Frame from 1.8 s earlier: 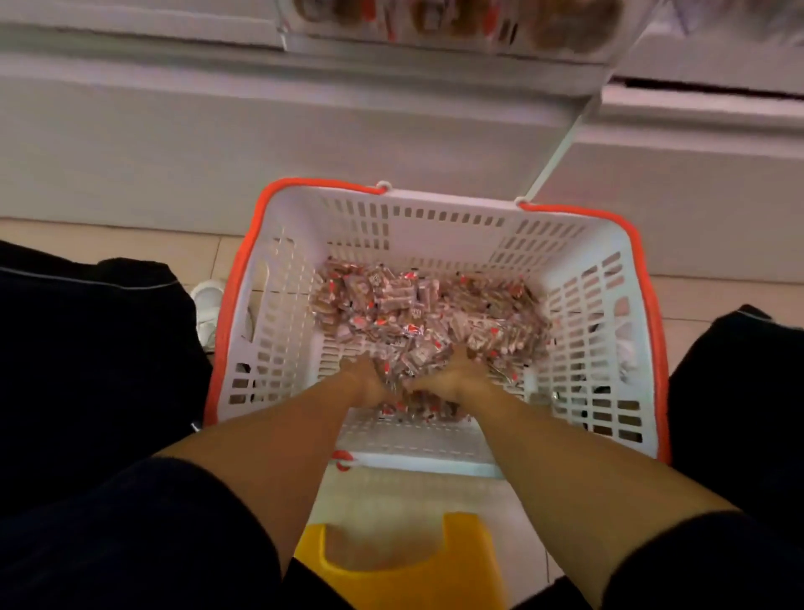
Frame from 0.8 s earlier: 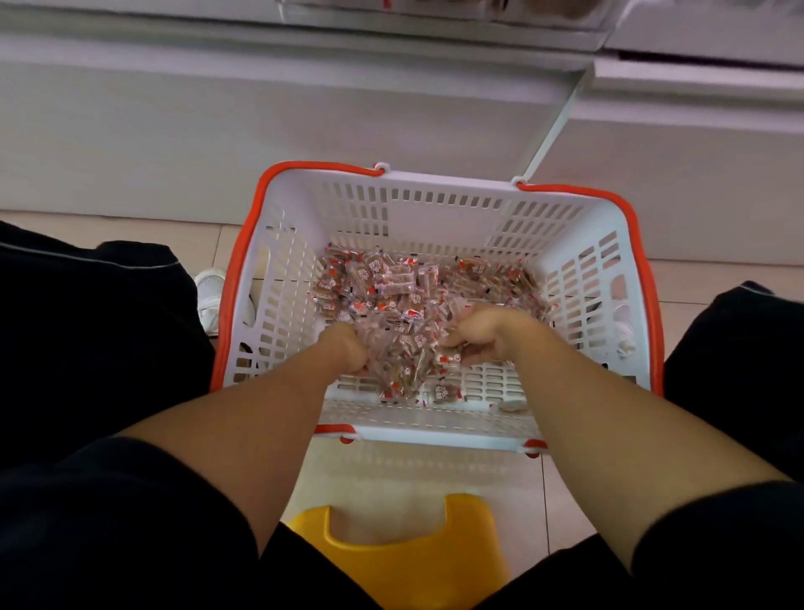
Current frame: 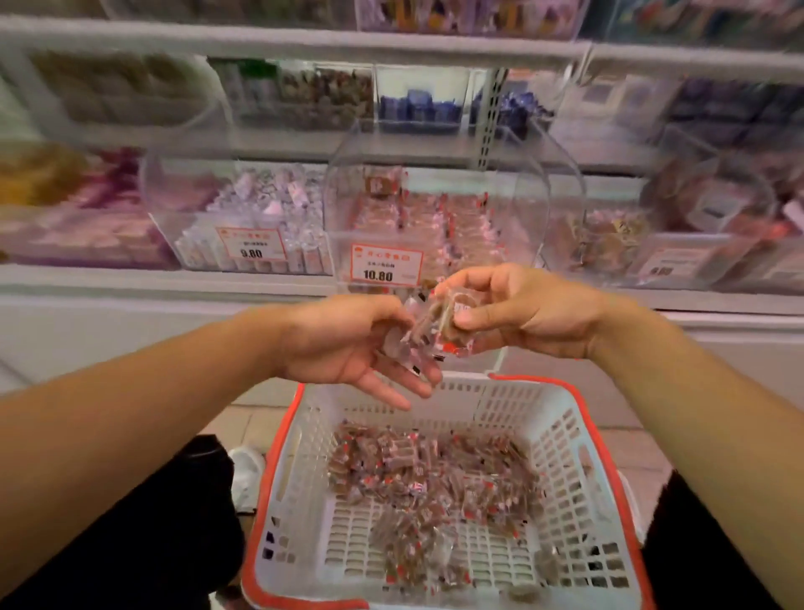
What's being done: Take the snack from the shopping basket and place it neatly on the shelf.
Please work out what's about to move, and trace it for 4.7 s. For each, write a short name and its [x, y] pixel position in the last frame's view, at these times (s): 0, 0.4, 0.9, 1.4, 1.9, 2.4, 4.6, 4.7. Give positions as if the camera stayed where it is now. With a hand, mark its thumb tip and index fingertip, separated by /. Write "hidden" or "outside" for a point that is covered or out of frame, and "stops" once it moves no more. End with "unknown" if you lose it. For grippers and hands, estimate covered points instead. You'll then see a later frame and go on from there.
bunch of clear-wrapped brown snacks: [433, 330] [468, 270] [474, 251] [452, 256] [377, 145] [376, 184] hidden hidden
left hand: [416, 324]/[441, 357] [453, 275]/[497, 299] [474, 266]/[508, 275] [472, 273]/[494, 285] [320, 100]/[322, 157] [335, 202]/[316, 225] [423, 560]/[408, 541] [414, 560]/[401, 543]
right hand: [456, 322]/[431, 299] [484, 281]/[458, 229] [506, 244]/[486, 222] [478, 281]/[451, 221] [399, 162]/[397, 166] [373, 197]/[397, 158] [440, 506]/[457, 497] [431, 508]/[438, 503]

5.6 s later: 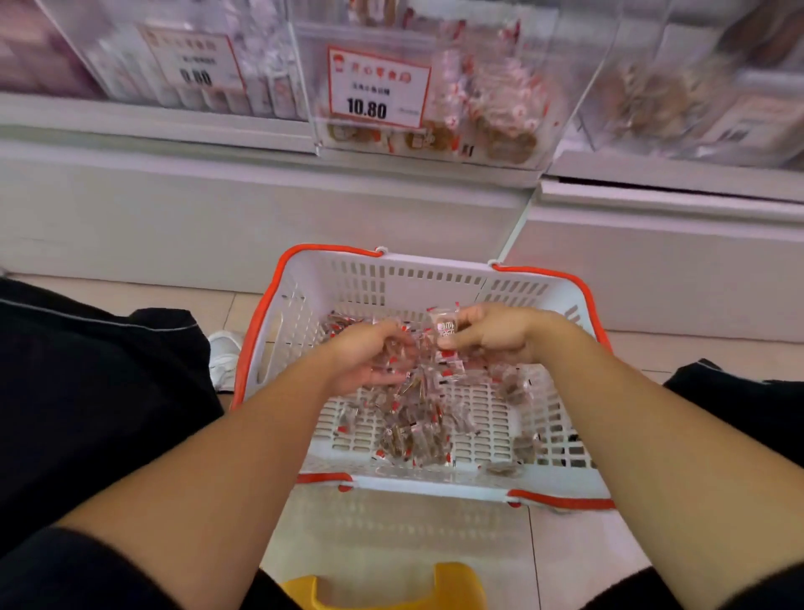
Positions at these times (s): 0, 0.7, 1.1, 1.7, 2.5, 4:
bunch of clear-wrapped brown snacks: [427, 343] [474, 130] [468, 92] [454, 66] [375, 7] [376, 0]
left hand: [404, 337]/[413, 345] [482, 120]/[494, 167] [510, 96]/[536, 113] [494, 22]/[466, 92] [308, 0]/[284, 33] [378, 290]/[363, 279]
right hand: [441, 350]/[430, 339] [507, 141]/[500, 73] [520, 92]/[503, 51] [457, 81]/[420, 20] [362, 26]/outside [443, 302]/[447, 323]

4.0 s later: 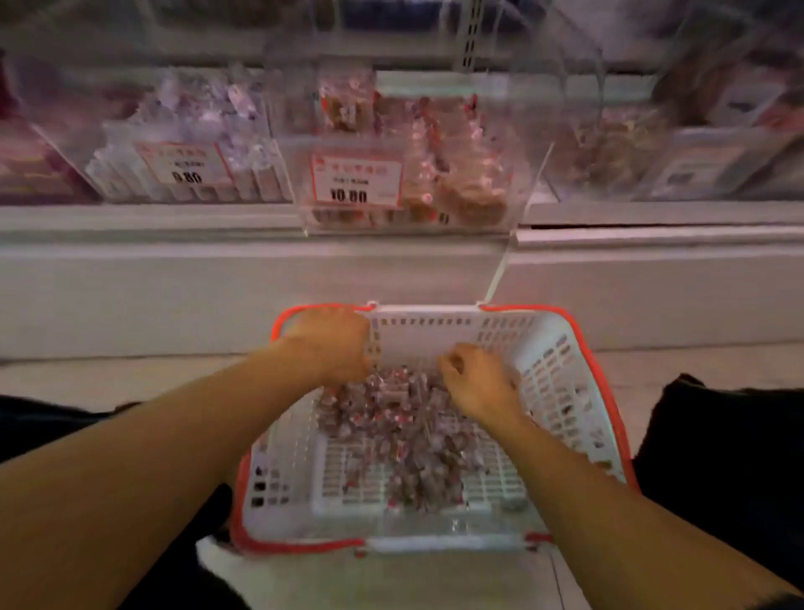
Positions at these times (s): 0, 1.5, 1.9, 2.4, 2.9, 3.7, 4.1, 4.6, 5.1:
bunch of clear-wrapped brown snacks: hidden [428, 461] [418, 398] [421, 247] [459, 170] [449, 239] [437, 225] [439, 187] [331, 105]
left hand: [374, 351]/[358, 341] [413, 463]/[406, 462] [407, 402]/[407, 391] [389, 258]/[393, 245] [431, 182]/[448, 179] [453, 251]/[494, 249] [447, 280]/[465, 200] [426, 248]/[428, 133] [295, 100]/[285, 126]
right hand: [438, 353]/[444, 372] [435, 458]/[438, 459] [437, 399]/[428, 386] [473, 241]/[457, 238] [476, 209]/[474, 173] [459, 278]/[417, 131] [454, 256]/[417, 147] [450, 246]/[431, 208] [343, 133]/[358, 117]

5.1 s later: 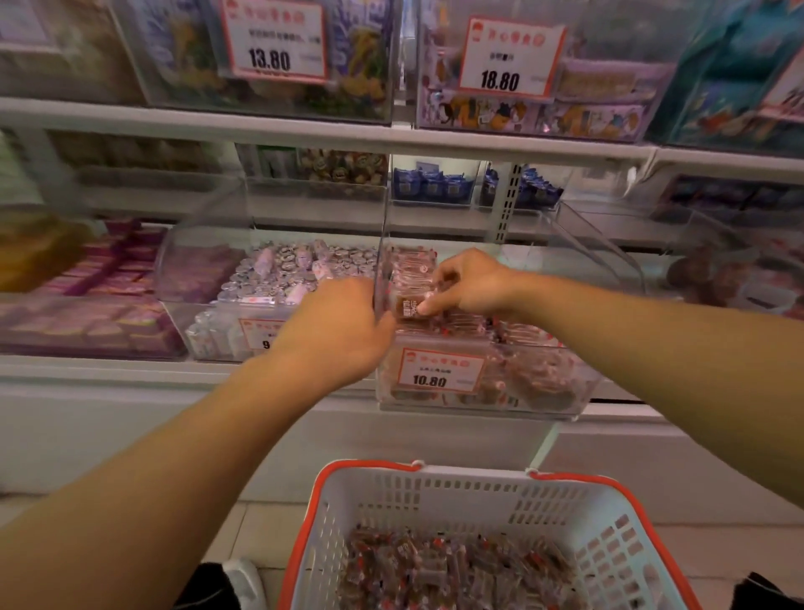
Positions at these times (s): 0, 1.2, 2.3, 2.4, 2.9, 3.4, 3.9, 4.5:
bunch of clear-wrapped brown snacks: hidden hidden outside outside outside [497, 513] [547, 401] [526, 397]
left hand: [394, 302]/[380, 319] [432, 347]/[400, 364] outside outside outside [494, 475]/[477, 507] [550, 402]/[589, 431] [553, 399]/[576, 410]
right hand: [418, 315]/[430, 301] [518, 305]/[507, 326] outside outside outside [552, 557]/[522, 523] [587, 420]/[557, 361] [543, 392]/[510, 339]

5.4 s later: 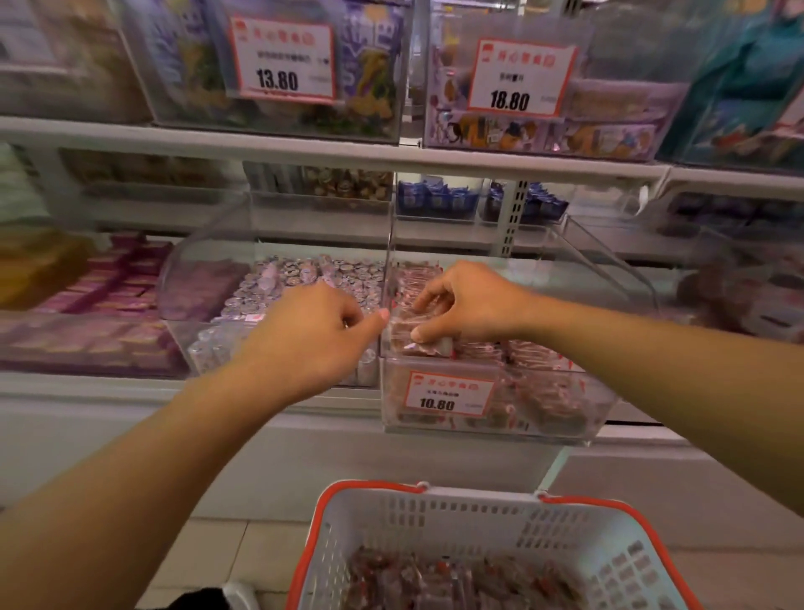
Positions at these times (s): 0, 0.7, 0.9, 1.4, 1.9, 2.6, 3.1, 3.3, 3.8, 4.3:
bunch of clear-wrapped brown snacks: hidden hidden hidden hidden hidden hidden hidden outside outside [510, 599]
left hand: [390, 303]/[357, 346] [388, 329]/[366, 354] [391, 328]/[366, 354] [466, 442]/[436, 453] outside outside outside outside outside [500, 608]/outside
right hand: [410, 337]/[412, 315] [413, 344]/[405, 291] [401, 337]/[399, 291] [566, 379]/[563, 418] outside outside outside outside outside [538, 585]/[512, 563]

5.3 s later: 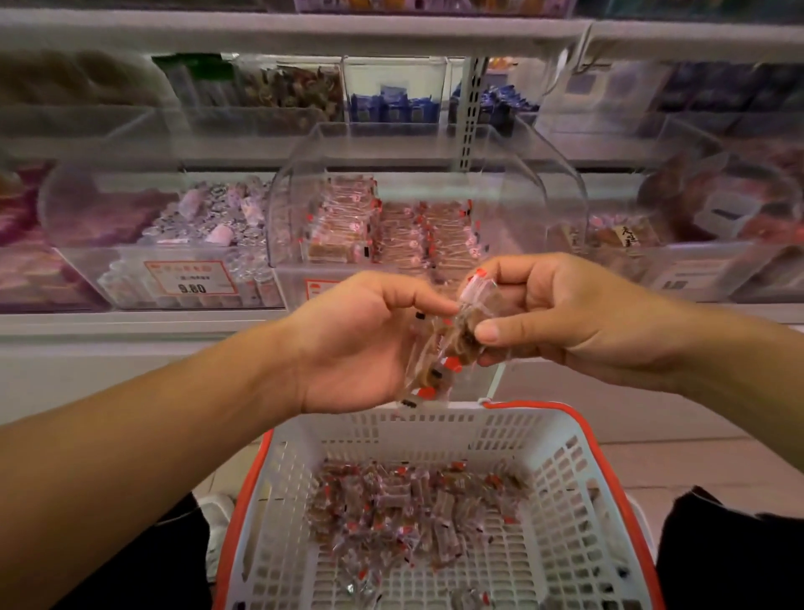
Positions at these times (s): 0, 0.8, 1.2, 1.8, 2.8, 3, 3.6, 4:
bunch of clear-wrapped brown snacks: [450, 340] [435, 354] [420, 356] [451, 336] [413, 292] [384, 208] [326, 246] [332, 249]
left hand: [458, 322]/[509, 322] [450, 337]/[481, 339] [452, 314]/[487, 334] [458, 306]/[493, 306] [427, 314]/[444, 292] [380, 225]/[403, 220] [301, 224]/[302, 207] [322, 243]/[325, 244]
right hand: [484, 342]/[453, 309] [484, 350]/[444, 306] [453, 366]/[430, 264] [409, 390]/[405, 253] [431, 316]/[399, 264] [378, 248]/[337, 189] [325, 275]/[332, 244] [327, 263]/[339, 252]

